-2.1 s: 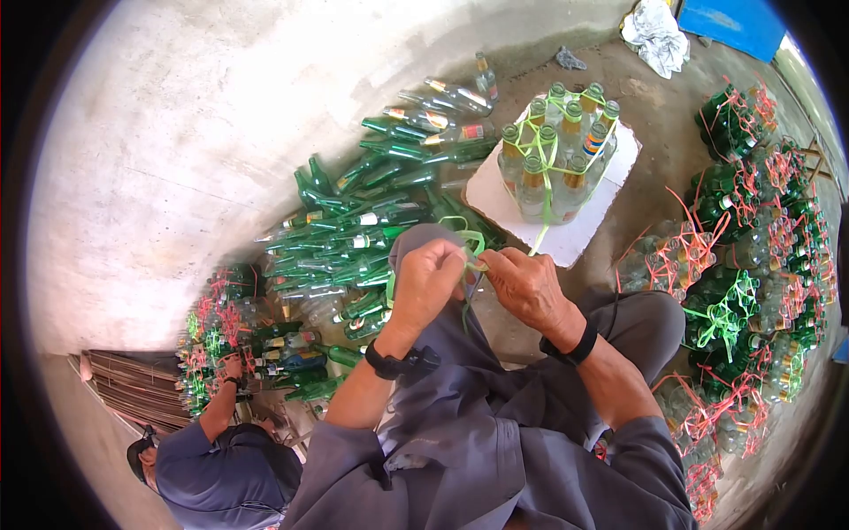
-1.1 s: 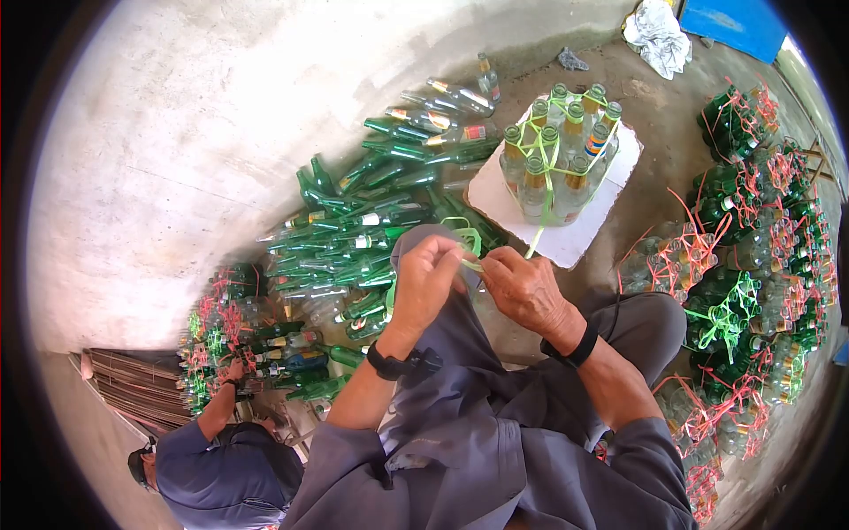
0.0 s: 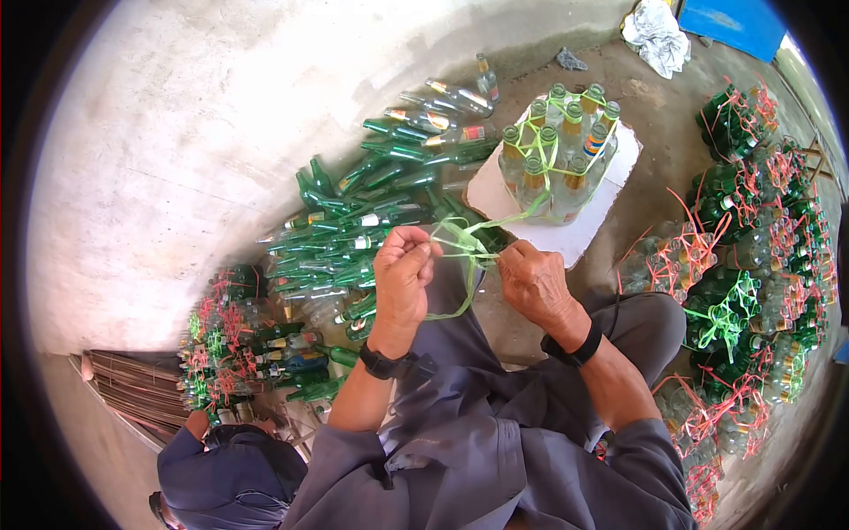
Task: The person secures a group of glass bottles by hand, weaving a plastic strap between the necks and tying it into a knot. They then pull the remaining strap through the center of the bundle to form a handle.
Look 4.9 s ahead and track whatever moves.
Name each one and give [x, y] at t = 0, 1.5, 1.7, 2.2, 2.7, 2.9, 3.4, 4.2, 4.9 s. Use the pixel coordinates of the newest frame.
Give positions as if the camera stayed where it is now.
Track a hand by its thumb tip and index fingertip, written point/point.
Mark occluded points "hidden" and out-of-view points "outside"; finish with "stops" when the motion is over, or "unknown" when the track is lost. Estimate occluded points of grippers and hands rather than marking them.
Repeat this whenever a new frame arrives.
long green plastic strap: [504, 223] [538, 243] [530, 244] [506, 240] [513, 245] [514, 243] [511, 254] [517, 265] [507, 270]
tangled scrap of green strap: [460, 245] [474, 252] [467, 257] [463, 242] [471, 241] [470, 240] [471, 241] [365, 253] [378, 275]
left hand: [423, 247]/[421, 236] [452, 269]/[461, 265] [444, 261]/[454, 262] [436, 255]/[452, 265] [444, 264]/[452, 272] [442, 270]/[447, 269] [469, 288]/[466, 268] [335, 223]/[351, 227] [364, 284]/[354, 257]
right hand: [509, 266]/[511, 268] [490, 259]/[494, 257] [486, 266]/[494, 265] [486, 260]/[501, 229] [482, 278]/[489, 275] [490, 269]/[497, 267] [478, 284]/[478, 280] [490, 297]/[499, 301] [479, 308]/[489, 308]

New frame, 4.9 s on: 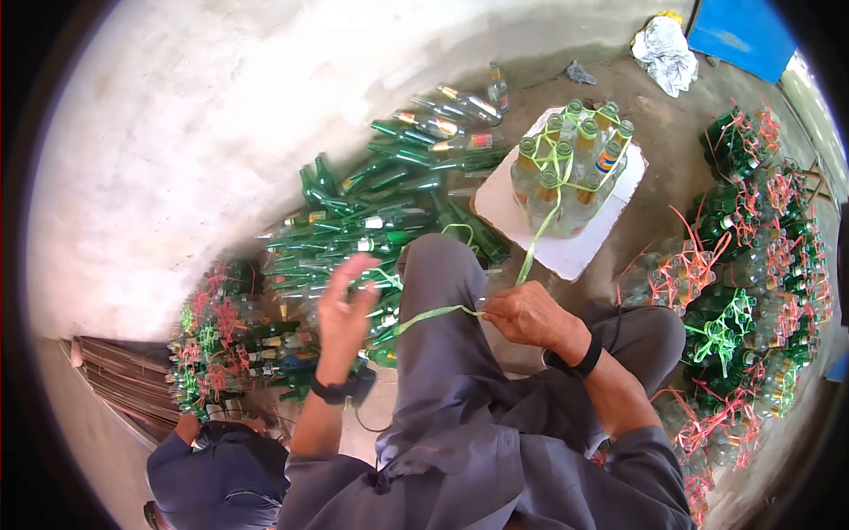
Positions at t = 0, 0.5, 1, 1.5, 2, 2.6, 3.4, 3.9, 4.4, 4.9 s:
long green plastic strap: [519, 281] [526, 331] [555, 299] [547, 282] [552, 279] [553, 282] [556, 284] [565, 280] [572, 246] [582, 259]
left hand: [376, 288]/[368, 261] [489, 354]/[490, 349] [532, 386]/[535, 383] [565, 224]/[581, 191] [556, 190]/[575, 145] [555, 188]/[575, 143] [558, 186]/[572, 146] [551, 181]/[570, 144] stops
right hand: [490, 317]/[499, 318] [505, 302]/[501, 293] [556, 207]/[557, 202] [576, 196]/[567, 203] [578, 199]/[571, 207] [573, 204]/[564, 215] [572, 207]/[567, 222] [586, 201]/[591, 215] [593, 166]/[606, 173] [603, 176]/[615, 189]

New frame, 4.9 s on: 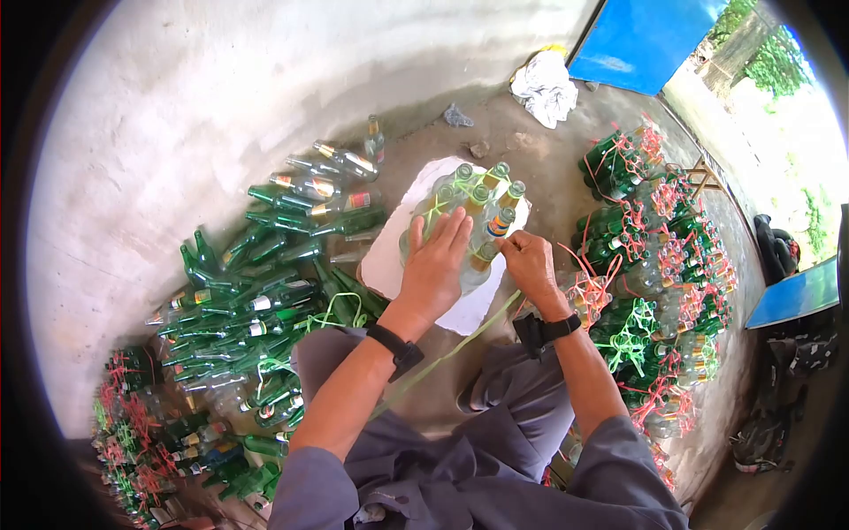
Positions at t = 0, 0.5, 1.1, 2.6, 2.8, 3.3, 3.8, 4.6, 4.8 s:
long green plastic strap: [486, 325] [486, 326] [485, 327] [479, 305] [482, 308] [481, 308] [480, 315] [482, 334] [483, 338]
left hand: [447, 260]/[466, 218] [448, 261]/[469, 219] [476, 242]/[495, 227] [471, 183]/[474, 182] [474, 176]/[476, 176] [477, 177]/[472, 169] [468, 186]/[471, 177] [490, 264]/[496, 203] [491, 263]/[500, 201]
right hand: [497, 242]/[510, 252] [506, 246]/[499, 251] [495, 247]/[493, 254] [496, 240]/[490, 250] [496, 241]/[490, 250] [496, 243]/[487, 254] [496, 255]/[492, 264] [501, 270]/[497, 267] [502, 271]/[499, 272]

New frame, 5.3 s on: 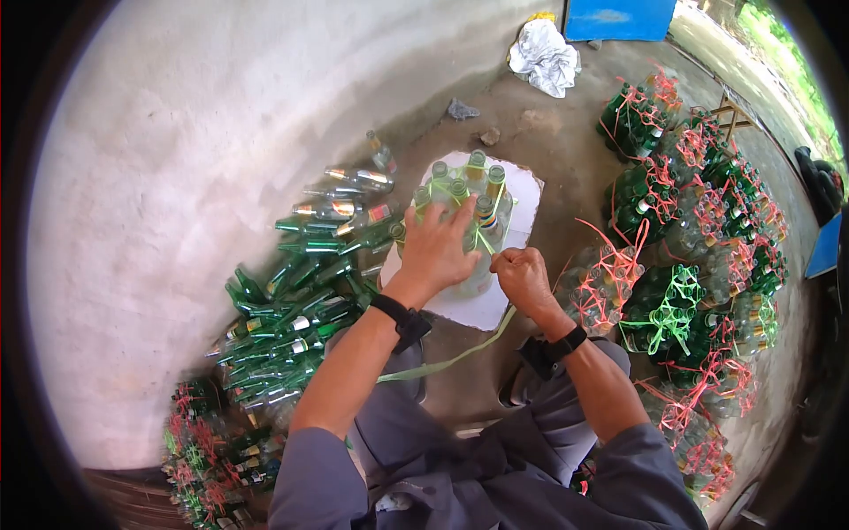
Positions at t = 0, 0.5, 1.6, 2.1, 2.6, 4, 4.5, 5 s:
long green plastic strap: [487, 342] [489, 335] [479, 287] [497, 282] [501, 287] [494, 276] [490, 273] [487, 278]
left hand: [477, 256]/[472, 196] [476, 257]/[472, 196] [473, 250]/[458, 187] [474, 249]/[457, 187] [474, 252]/[459, 190] [467, 201]/[492, 161] [464, 197]/[484, 166] [445, 190]/[450, 175]
right hand: [496, 265]/[496, 269] [502, 260]/[509, 271] [492, 204]/[496, 203] [487, 186]/[502, 189] [501, 201]/[502, 217] [494, 198]/[504, 209] [492, 201]/[497, 207] [492, 199]/[490, 203]

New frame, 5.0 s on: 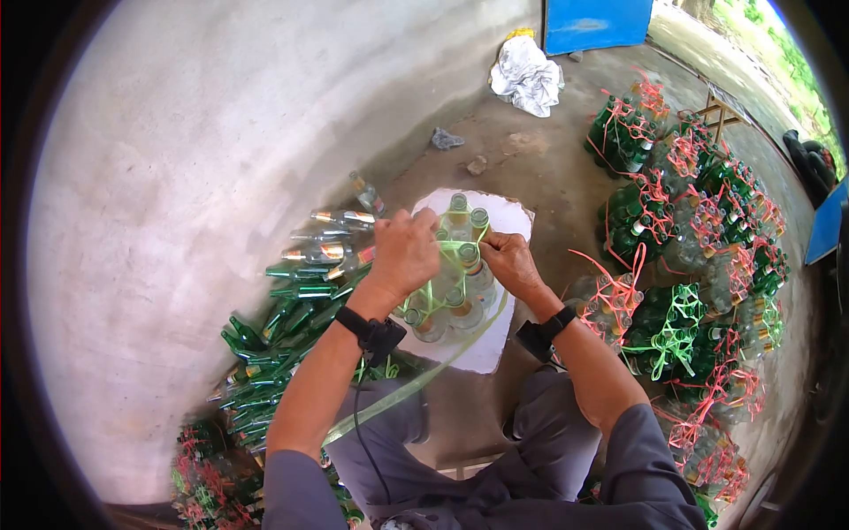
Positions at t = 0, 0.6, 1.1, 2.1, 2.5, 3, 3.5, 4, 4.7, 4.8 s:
long green plastic strap: [479, 331] [464, 332] [470, 330] [485, 344] [486, 342] [470, 340] [489, 359] [496, 356] [488, 314] [497, 315]
left hand: [428, 244]/[432, 228] [428, 226]/[429, 228] [424, 239]/[430, 231] [436, 319]/[375, 293] [408, 305]/[371, 273] [391, 272]/[381, 264] [390, 272]/[380, 261] [454, 287]/[453, 247] [455, 277]/[468, 238] [454, 275]/[469, 239]
right hand: [479, 247]/[478, 250] [481, 243]/[482, 252] [488, 259]/[504, 280] [492, 263]/[500, 276] [495, 270]/[503, 286] [491, 287]/[503, 301] [496, 287]/[510, 298] [497, 288]/[509, 294] [492, 241]/[503, 243] [499, 244]/[509, 247]

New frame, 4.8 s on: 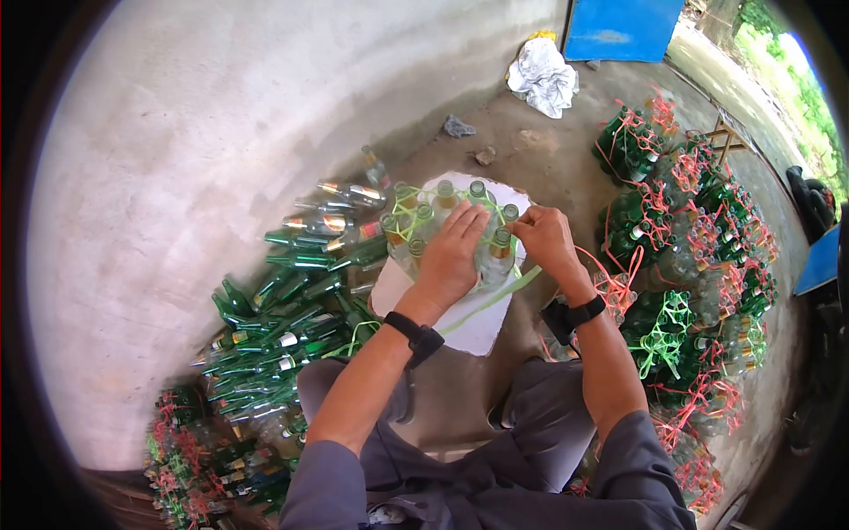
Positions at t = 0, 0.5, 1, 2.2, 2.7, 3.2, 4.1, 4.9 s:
left hand: [467, 249]/[487, 215] [473, 249]/[489, 219] [488, 234]/[498, 224] [480, 229]/[494, 227] [484, 230]/[492, 225] [486, 230]/[491, 225] [487, 221]/[487, 215] [451, 206]/[453, 202]
right hand: [512, 225]/[520, 229] [514, 230]/[510, 237] [508, 232]/[518, 240] [505, 233]/[519, 244] [505, 234]/[514, 249] [506, 233]/[509, 247] [510, 230]/[509, 241] [513, 231]/[507, 239]

